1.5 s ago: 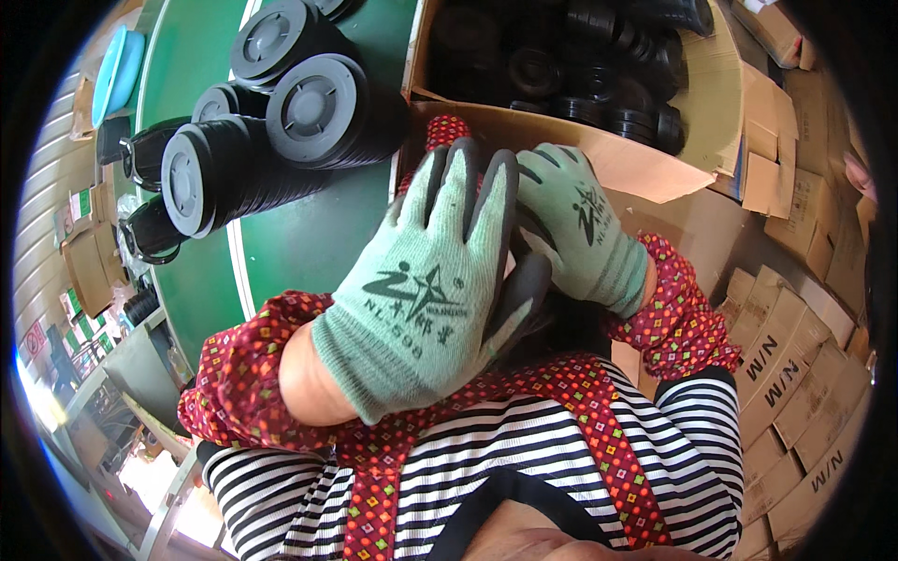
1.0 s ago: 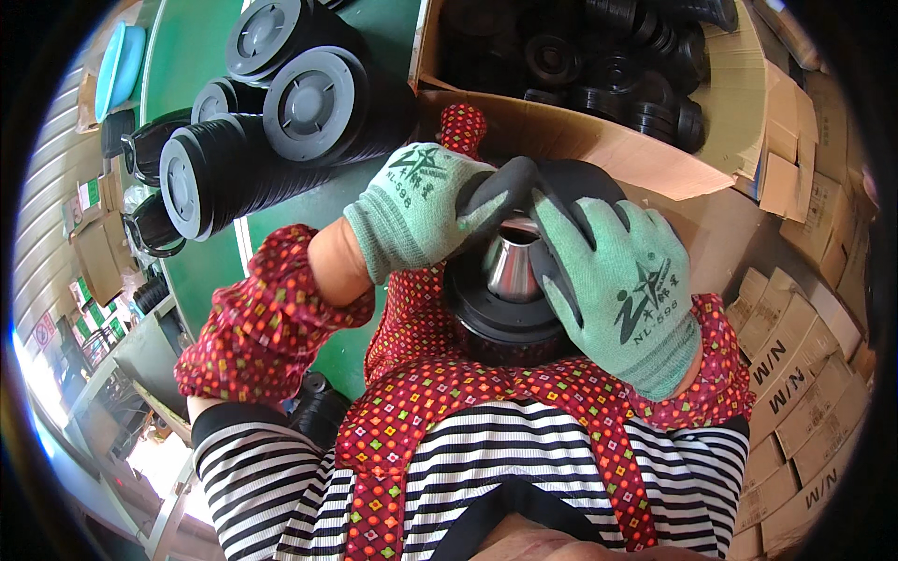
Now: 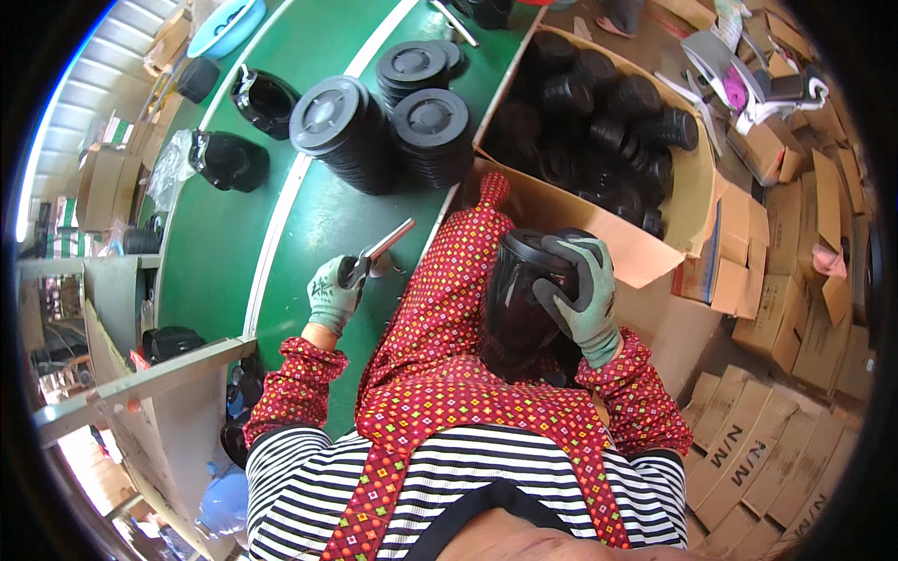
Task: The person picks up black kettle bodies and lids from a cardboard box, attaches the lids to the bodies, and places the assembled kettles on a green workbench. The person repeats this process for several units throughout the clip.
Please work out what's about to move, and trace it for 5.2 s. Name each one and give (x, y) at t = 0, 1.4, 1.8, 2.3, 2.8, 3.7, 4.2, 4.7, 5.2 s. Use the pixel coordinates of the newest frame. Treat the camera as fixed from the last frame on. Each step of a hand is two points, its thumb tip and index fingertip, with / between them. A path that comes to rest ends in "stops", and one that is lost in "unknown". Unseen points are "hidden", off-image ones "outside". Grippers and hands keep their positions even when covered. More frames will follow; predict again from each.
glossy black kettle: (525, 306) (226, 191) stops
glossy black kettle body: (171, 345) (171, 345) (164, 342) (179, 285) (243, 253) (412, 289) (370, 271) (428, 271) (454, 292)
metal T-handle wrench: (379, 252) (363, 263) stops
round black plastic lid: (429, 118) (429, 118) (429, 118) (429, 118) (429, 118) (429, 118) (443, 118) (496, 241) (541, 305)
left hand: (365, 265)/(360, 266) (204, 232)/(193, 259) (169, 298)/(157, 333) (183, 281)/(174, 292) (295, 292)/(275, 272) (400, 290)/(418, 233) (388, 301)/(403, 256) (411, 304)/(425, 265) (421, 304)/(437, 276)
right hand: (541, 284)/(559, 244) (450, 272)/(441, 241) (445, 279)/(435, 251) (441, 281)/(428, 253) (353, 243)/(366, 181) (459, 257)/(431, 243) (438, 146)/(437, 89) (496, 287)/(496, 189) (521, 374)/(535, 253)

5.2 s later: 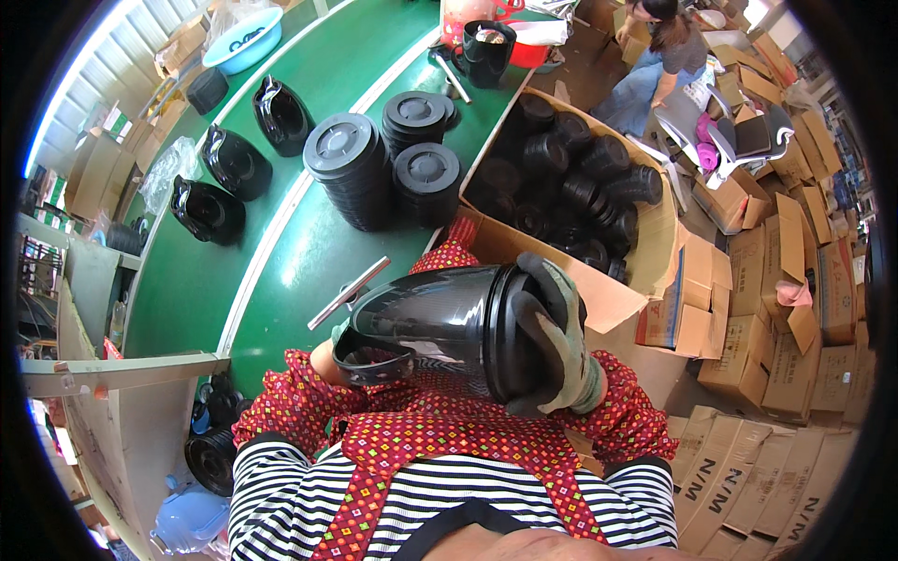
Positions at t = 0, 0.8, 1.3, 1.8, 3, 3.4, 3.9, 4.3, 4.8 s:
glossy black kettle body: (432, 328) (429, 320) (454, 317) (457, 313) (447, 314) (473, 313) stops
round black plastic lid: (522, 334) (521, 336) (554, 320) (569, 311) (545, 318) (561, 313) (559, 324) (575, 330) (549, 326)
left hand: (399, 341)/(413, 316) (392, 296)/(416, 286) (408, 298)/(389, 275) (411, 297)/(391, 279) (414, 321)/(404, 303) (421, 300)/(397, 269) (415, 310)/(408, 278) (427, 312)/(409, 277) (419, 293)/(427, 267)
right hand: (500, 405)/(516, 287) (490, 406)/(504, 315) (544, 312)/(549, 254) (539, 340)/(559, 247) (518, 376)/(538, 276) (562, 298)/(537, 254) (569, 265)/(512, 255) (553, 305)/(532, 260) (561, 273)/(515, 262)

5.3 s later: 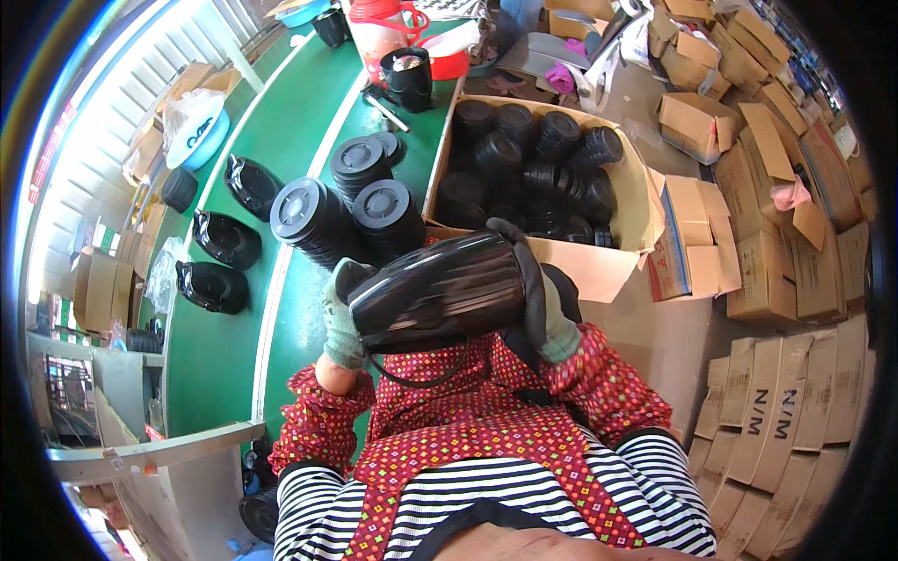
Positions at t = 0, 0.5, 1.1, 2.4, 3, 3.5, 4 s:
glossy black kettle body: (435, 295) (410, 333) (416, 317) (440, 335) (478, 318) (483, 343) (488, 318)
metal T-handle wrench: (346, 336) (346, 336) (346, 336) (346, 336) (346, 336) (354, 336) (448, 243)
round black plastic lid: (522, 278) (474, 319) (474, 300) hidden hidden (477, 300) (483, 276)
left hand: (393, 299)/(383, 277) (432, 332)/(438, 307) (377, 289)/(363, 274) (457, 371)/(448, 303) (483, 400)/(490, 357) (350, 366)/(338, 325) (432, 287)/(436, 237)
right hand: (521, 253)/(488, 228) (486, 401)/(435, 310) (477, 317)/(482, 262) (498, 349)/(457, 292) (505, 247)/(476, 251) (504, 285)/(502, 290) (481, 264)/(455, 224)

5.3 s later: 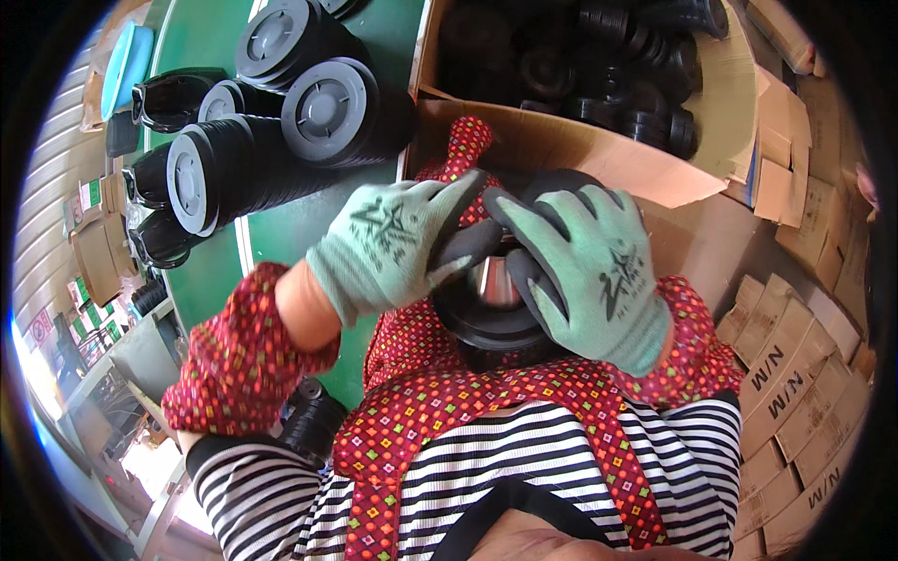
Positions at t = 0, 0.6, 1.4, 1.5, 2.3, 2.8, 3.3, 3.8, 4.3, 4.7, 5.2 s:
glossy black kettle body: (502, 337) (502, 337) (380, 239) (348, 263) (180, 243) stops
glossy black kettle body: hidden hidden (212, 378) (212, 378) (212, 378) (203, 385) (169, 373) (246, 327) (454, 237) (367, 269) (335, 274)
metal T-handle wrench: (494, 259) (515, 228) (295, 294) stops
round black plastic lid: (326, 111) (326, 111) (326, 111) (326, 111) (326, 111) (326, 111) (326, 111) (326, 111) (326, 111) (326, 111) (345, 94)
left hand: (445, 253)/(471, 164) (480, 191)/(475, 171) (369, 327)/(327, 283) (360, 337)/(328, 299) (184, 241)/(194, 245) (199, 333)/(218, 366) (200, 300)/(186, 317) (309, 337)/(289, 330) (343, 288)/(317, 222) (392, 298)/(368, 225) (371, 295)/(349, 235)
right hand: (533, 269)/(506, 196) (551, 259)/(537, 189) (435, 179)/(397, 164) (413, 180)/(382, 176) (413, 244)/(392, 218) (413, 255)/(389, 237) (392, 249)/(368, 224) (269, 259)/(289, 155) (510, 267)/(469, 210) (341, 238)/(335, 181) (352, 119)/(327, 47)

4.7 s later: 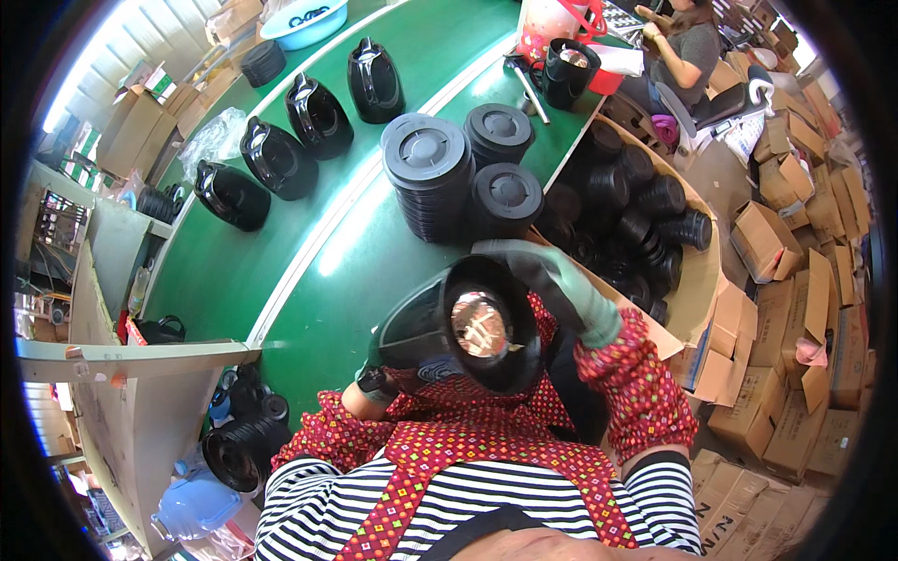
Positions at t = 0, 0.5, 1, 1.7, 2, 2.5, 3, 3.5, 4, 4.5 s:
glossy black kettle body: (456, 325) (420, 316) (488, 341) (544, 336) (528, 350) (530, 350) (544, 357) (535, 355) (548, 356) (530, 343)
round black plastic lid: (508, 192) (508, 199) (577, 341) (619, 339) (621, 371) (603, 362) (612, 370) (607, 372) (626, 366) (625, 367)
left hand: (466, 356)/(464, 296) (438, 350)/(433, 297) (473, 362)/(473, 307) (487, 323)/(480, 272) (485, 344)/(506, 319) (475, 333)/(470, 280) (489, 349)/(488, 292) (483, 342)/(488, 303) (457, 325)/(471, 274) (496, 341)/(508, 300)
right hand: (509, 277)/(488, 246) (494, 217)/(515, 162) (560, 393)/(575, 288) (616, 327)/(618, 274) (573, 404)/(621, 305) (617, 325)/(575, 298) (645, 328)/(587, 297) (618, 359)/(588, 300) (603, 395)/(621, 298) (590, 388)/(619, 324)

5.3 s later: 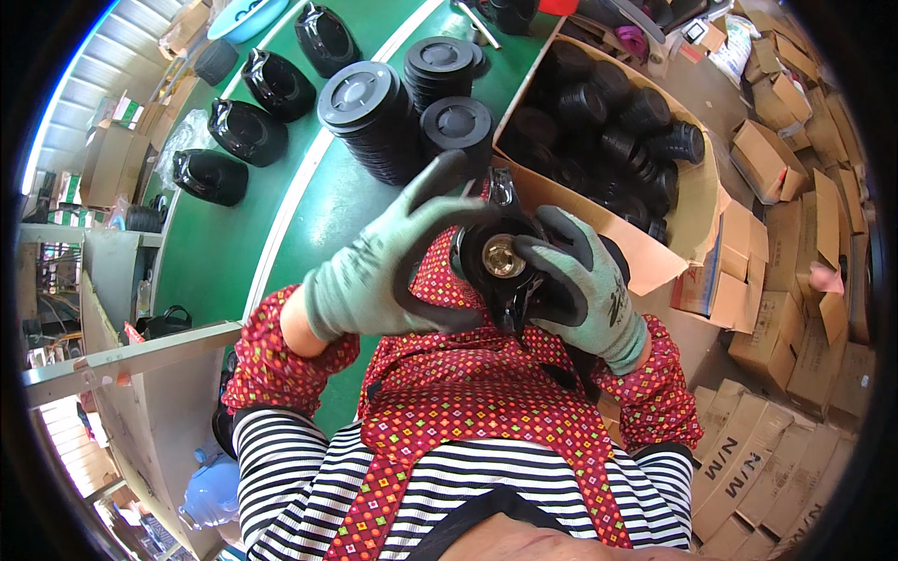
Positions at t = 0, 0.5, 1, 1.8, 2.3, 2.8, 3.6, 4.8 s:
glossy black kettle body: (501, 262) (511, 251) (569, 275) (560, 291) (609, 278) (609, 278) (609, 278) (551, 288)
metal T-handle wrench: (390, 241) (390, 241) (390, 241) (469, 222) hidden hidden (553, 265) (393, 248)
round black plastic lid: hidden hidden hidden (541, 270) hidden hidden (552, 292) (581, 238)
left hand: (468, 309)/(499, 210) (496, 319)/(520, 264) (470, 331)/(480, 266) (431, 261)/(435, 206) (586, 246)/(615, 227) (622, 280)/(651, 230) (534, 237)/(538, 220) (378, 268)/(366, 255)
right hand: (532, 314)/(522, 241) (545, 308)/(517, 257) (627, 245)/(625, 222) (568, 261)/(560, 217) (552, 215)/(541, 201) (546, 246)/(544, 215) (583, 270)/(578, 225) (590, 263)/(598, 236)

